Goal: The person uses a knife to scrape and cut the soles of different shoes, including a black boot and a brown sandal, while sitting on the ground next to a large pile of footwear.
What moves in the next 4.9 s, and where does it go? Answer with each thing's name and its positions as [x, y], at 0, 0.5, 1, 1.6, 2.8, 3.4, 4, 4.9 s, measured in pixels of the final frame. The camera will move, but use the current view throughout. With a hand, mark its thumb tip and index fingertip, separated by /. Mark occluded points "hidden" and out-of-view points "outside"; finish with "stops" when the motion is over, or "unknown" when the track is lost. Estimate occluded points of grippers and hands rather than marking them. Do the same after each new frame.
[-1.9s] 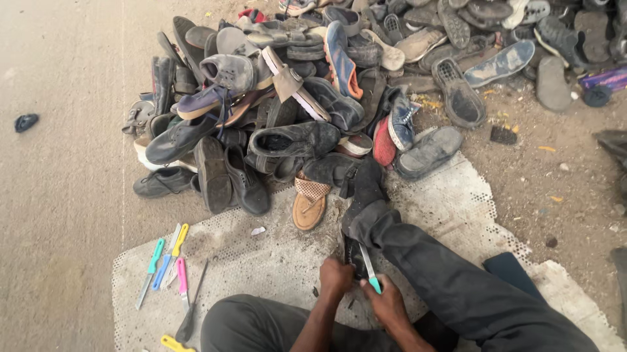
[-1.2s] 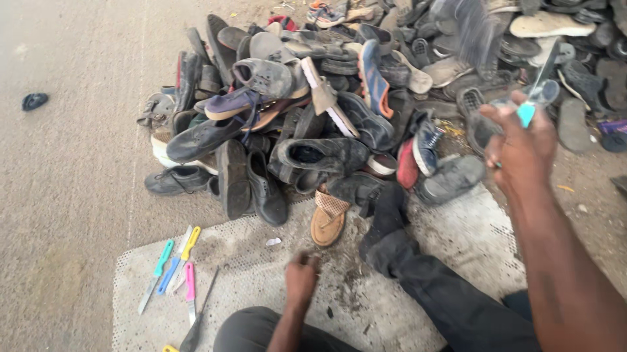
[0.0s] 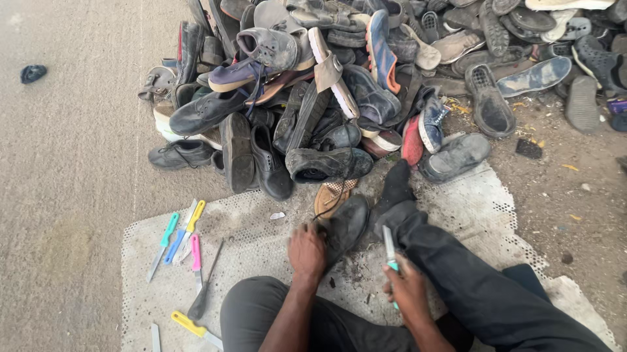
teal-handled knife: [392, 260] [372, 271] [378, 275] [374, 265] [352, 279] [350, 296] [367, 267] [370, 305]
black shoe with strap: [341, 230] [340, 234] [338, 239] [336, 235] [335, 237] [339, 247] [357, 243] [372, 237]
left hand: [323, 234]/[313, 230] [343, 256]/[331, 244] [351, 255]/[342, 248] [347, 254]/[342, 249] [349, 250]/[341, 244] [352, 264]/[342, 255] [366, 253]/[359, 253] [368, 242]/[369, 246]
right hand: [387, 271]/[392, 257] [374, 287]/[373, 270] [380, 283]/[378, 268] [377, 272]/[376, 255] [351, 278]/[350, 277] [350, 300]/[349, 291] [370, 275]/[369, 267] [372, 311]/[371, 306]

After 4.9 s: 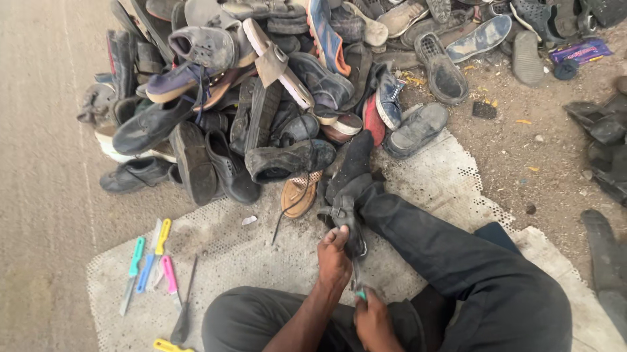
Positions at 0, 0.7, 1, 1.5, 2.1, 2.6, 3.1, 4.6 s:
teal-handled knife: [360, 287] [357, 275] [367, 290] [357, 247] [343, 272] [352, 283] [358, 252] [354, 287]
black shoe with strap: [345, 223] [352, 228] [345, 231] [305, 240] [300, 239] [301, 244] [325, 230] [328, 235]
left hand: [345, 227]/[347, 231] [342, 256]/[349, 251] [357, 264]/[355, 260] [349, 235]/[344, 231] [321, 220]/[322, 226] [320, 222]/[317, 219] [340, 232]/[335, 239] [324, 227]/[323, 236]
right hand: [362, 293]/[361, 288] [354, 279]/[349, 280] [360, 291]/[355, 288] [355, 250]/[355, 243] [343, 274]/[343, 271] [351, 287]/[354, 284] [361, 262]/[361, 267] [354, 289]/[357, 286]

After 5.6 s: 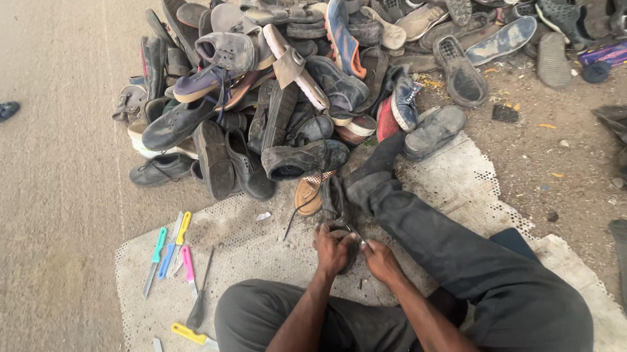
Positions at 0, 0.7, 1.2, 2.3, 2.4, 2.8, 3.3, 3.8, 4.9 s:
teal-handled knife: [362, 242] [364, 298] [368, 263] [361, 284] [351, 278] [387, 267] [366, 250] [362, 260] [378, 251]
black shoe with strap: [338, 217] [348, 227] [324, 229] [303, 259] [296, 260] [325, 232] [321, 233] [306, 232] hidden
left hand: [354, 237]/[349, 235] [340, 232]/[349, 233] [336, 239]/[322, 240] [302, 263]/[303, 270] [298, 259]/[295, 269] [350, 250]/[337, 244] [358, 256]/[338, 240] [308, 248]/[302, 243] [344, 258]/[346, 260]
right hand: [363, 247]/[365, 253] [363, 310]/[366, 313] [372, 275]/[372, 267] [371, 297]/[358, 283] [365, 287]/[358, 276] [388, 275]/[385, 256] [371, 257]/[364, 244] [368, 269]/[363, 253] [364, 261]/[370, 259]

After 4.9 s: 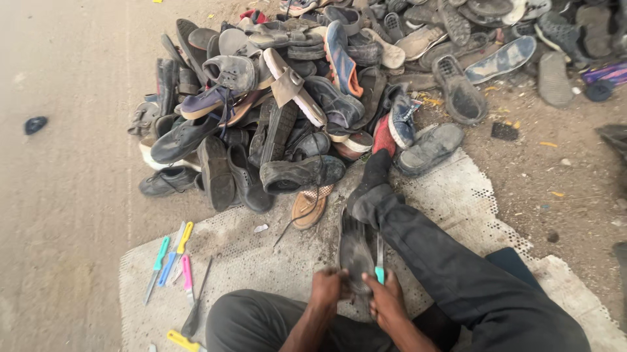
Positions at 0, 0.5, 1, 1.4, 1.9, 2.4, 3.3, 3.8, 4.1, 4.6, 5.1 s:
teal-handled knife: [379, 266] [538, 104] [434, 136] [462, 163] [368, 253] [353, 270] [367, 320] [409, 283] [436, 301] outside [390, 291]
dark gray shoe sole: [357, 250] [450, 96] hidden hidden hidden hidden hidden hidden hidden hidden hidden
dusty gray slip-on shoe: [429, 150] [429, 150] [434, 135] [435, 150] [308, 229] [318, 248] [301, 222] [297, 219] [284, 256] [313, 263] [323, 282]
beige shoe sole with holed heel: hidden hidden hidden hidden hidden hidden [343, 283] [377, 275] [381, 289] hidden hidden
left hand: [345, 271]/[347, 273] [291, 238]/[295, 243] [324, 232]/[325, 237] [328, 232]/[330, 236] [325, 251]/[320, 232] [327, 251]/[326, 244] [269, 188]/[267, 198] [261, 186]/[260, 191] [269, 235]/[265, 230] [288, 232]/[291, 235] [310, 234]/[316, 235]
right hand: [364, 275]/[370, 273] [481, 167]/[470, 172] [416, 145]/[443, 152] [455, 162]/[457, 160] [364, 255]/[372, 263] [345, 265]/[344, 257] [359, 294]/[351, 278] [409, 302]/[410, 289] [438, 318]/[435, 304] [418, 207]/[423, 189] [380, 306]/[380, 298]

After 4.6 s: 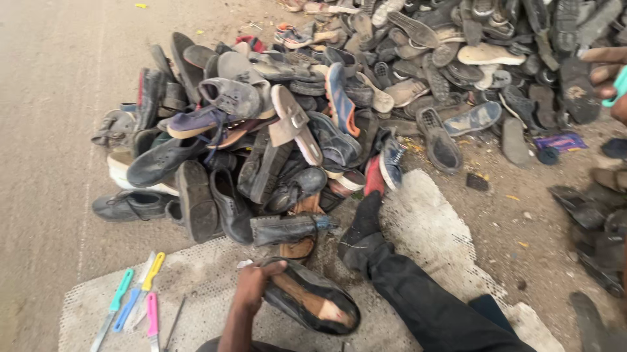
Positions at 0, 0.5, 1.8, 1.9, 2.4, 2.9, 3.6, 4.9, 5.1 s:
teal-handled knife: [618, 84] [375, 326] [374, 329] [375, 332] [370, 322] [392, 223] [440, 314] [341, 289] [351, 301]
dusty gray slip-on shoe: [312, 296] [323, 317] hidden hidden hidden hidden hidden hidden hidden
dusty black lace-up shoe: [292, 229] [292, 229] [312, 265] [312, 266] [311, 270] [308, 268] [326, 275] [328, 261] [328, 259]
black cloth piece: hidden hidden hidden hidden [297, 270] [368, 212] hidden hidden hidden
left hand: [280, 264]/[281, 267] [303, 266]/[307, 267] [301, 276]/[289, 273] [300, 276]/[290, 270] [286, 266]/[284, 261] [283, 259]/[282, 254] [308, 299]/[306, 299] [323, 285]/[323, 283] [324, 286]/[323, 286]
right hand: [417, 243]/[417, 226] [368, 341]/[364, 333] [373, 336]/[370, 324] [370, 338]/[368, 326] [358, 325]/[360, 305] [364, 234]/[374, 246] [434, 332]/[430, 319] [351, 304]/[351, 296] [356, 312]/[357, 302]

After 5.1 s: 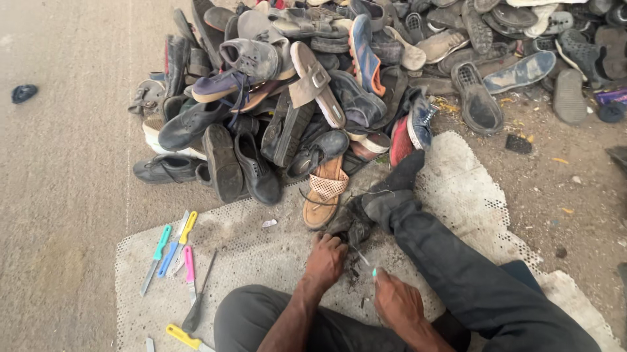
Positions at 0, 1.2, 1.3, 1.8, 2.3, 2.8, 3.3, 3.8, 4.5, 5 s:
teal-handled knife: [371, 269] [353, 285] [353, 283] [374, 287] [370, 301] [369, 312] [381, 313] [380, 258] [370, 275] [376, 259]
dusty black lace-up shoe: [349, 227] [352, 227] [350, 227] [370, 240] [375, 234] [375, 244] [349, 253] [331, 236] [335, 237] [330, 255]
left hand: [344, 253]/[344, 253] [347, 250]/[345, 246] [350, 252]/[347, 250] [376, 261]/[378, 261] [376, 257]/[380, 256] [364, 278]/[374, 273] [374, 293]/[379, 290] [375, 251]/[373, 243] [368, 240]/[366, 236] [365, 246]/[362, 238]
right hand: [376, 280]/[378, 270] [352, 285]/[354, 288] [354, 288]/[355, 292] [371, 299]/[372, 300] [369, 307]/[369, 307] [366, 318]/[359, 315] [382, 319]/[377, 313] [383, 272]/[384, 267] [368, 283]/[370, 283] [377, 263]/[377, 268]

